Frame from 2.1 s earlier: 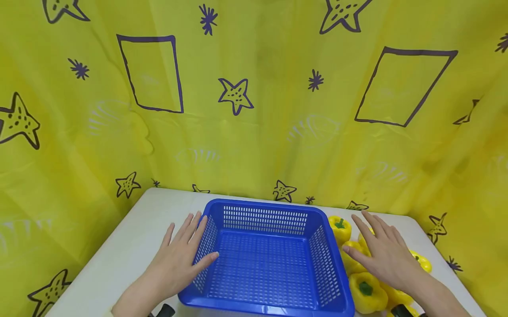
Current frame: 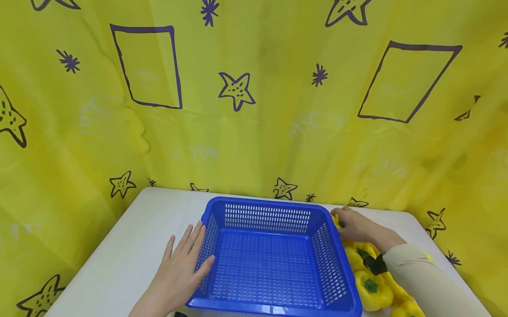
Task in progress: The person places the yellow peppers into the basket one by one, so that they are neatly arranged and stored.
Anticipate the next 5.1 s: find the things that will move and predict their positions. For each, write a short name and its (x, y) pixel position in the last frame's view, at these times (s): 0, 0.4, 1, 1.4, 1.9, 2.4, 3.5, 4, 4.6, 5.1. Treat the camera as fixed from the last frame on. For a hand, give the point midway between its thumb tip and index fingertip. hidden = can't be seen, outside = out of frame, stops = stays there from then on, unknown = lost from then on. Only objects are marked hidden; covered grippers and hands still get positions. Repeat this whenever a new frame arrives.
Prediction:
yellow bell pepper: (339, 225) (339, 226) (341, 223) (346, 218) (350, 208) (342, 204) (301, 215) (283, 224) (262, 234) (247, 242)
right hand: (334, 225) (335, 228) (339, 225) (346, 216) (348, 206) (340, 204) (302, 215) (282, 226) (261, 235) (246, 243)

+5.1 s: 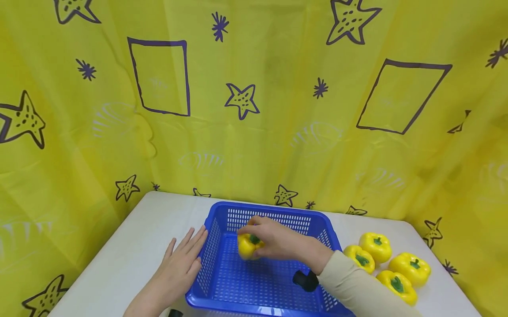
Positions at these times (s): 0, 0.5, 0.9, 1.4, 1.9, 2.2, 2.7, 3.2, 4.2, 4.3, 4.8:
yellow bell pepper: (250, 246) (239, 251) (228, 256) stops
right hand: (248, 247) (238, 251) (229, 256) (224, 262) (223, 257) (222, 260) (226, 253) (243, 243) (286, 232) (291, 231) (309, 229)

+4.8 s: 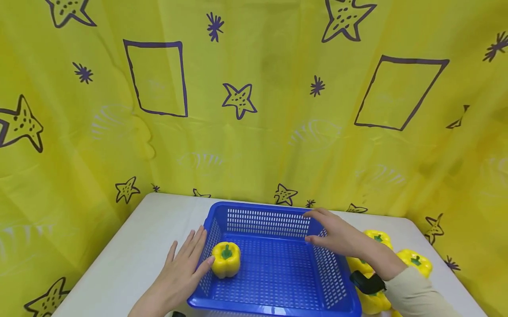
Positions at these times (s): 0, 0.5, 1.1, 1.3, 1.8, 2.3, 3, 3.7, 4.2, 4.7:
yellow bell pepper: (359, 262) (359, 262) (359, 262) (359, 262) (359, 262) (356, 257) (353, 257) (355, 250) (354, 241) (345, 230)
right hand: (308, 227) (326, 227) (346, 238) (350, 243) (355, 252) (353, 257) (348, 262) (353, 252) (353, 240) (346, 226)

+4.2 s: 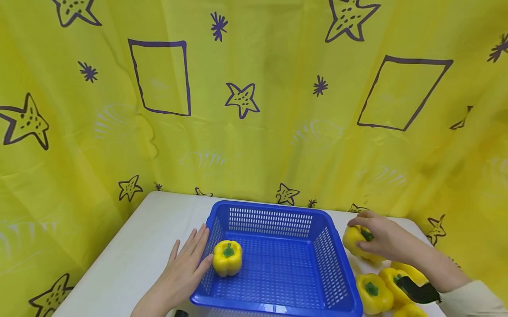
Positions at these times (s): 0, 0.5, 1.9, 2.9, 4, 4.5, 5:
yellow bell pepper: (356, 240) (348, 229) (304, 231) (277, 232) (252, 233) (243, 233) (233, 230)
right hand: (355, 240) (348, 226) (304, 229) (277, 232) (252, 233) (243, 232) (234, 229)

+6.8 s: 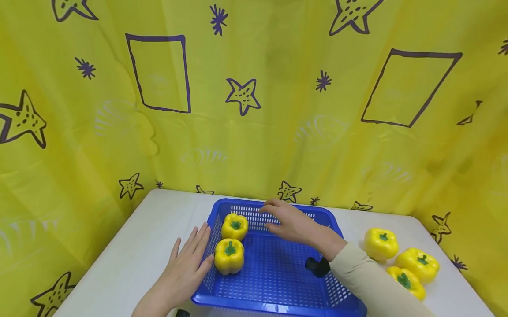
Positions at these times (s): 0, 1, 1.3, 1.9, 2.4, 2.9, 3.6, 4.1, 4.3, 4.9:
yellow bell pepper: (381, 244) (381, 244) (381, 244) (381, 244) (381, 244) (381, 244) (375, 246) (375, 246) (374, 246) (366, 233)
right hand: (265, 220) (307, 224) (320, 224) (342, 229) (353, 234) (366, 235) (377, 240) (375, 240) (375, 241) (367, 228)

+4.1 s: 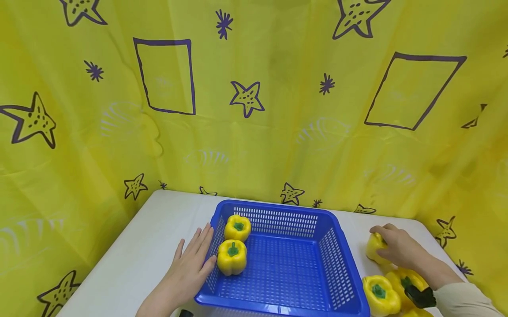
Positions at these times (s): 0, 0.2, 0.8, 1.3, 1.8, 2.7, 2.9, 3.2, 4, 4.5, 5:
yellow bell pepper: (378, 248) (377, 248) (369, 234) (363, 226) (349, 217) (311, 219) (301, 221) (292, 224) (274, 229) (266, 232) (262, 233)
right hand: (378, 243) (379, 244) (370, 231) (363, 222) (349, 214) (312, 217) (303, 219) (295, 222) (274, 227) (267, 232) (262, 233)

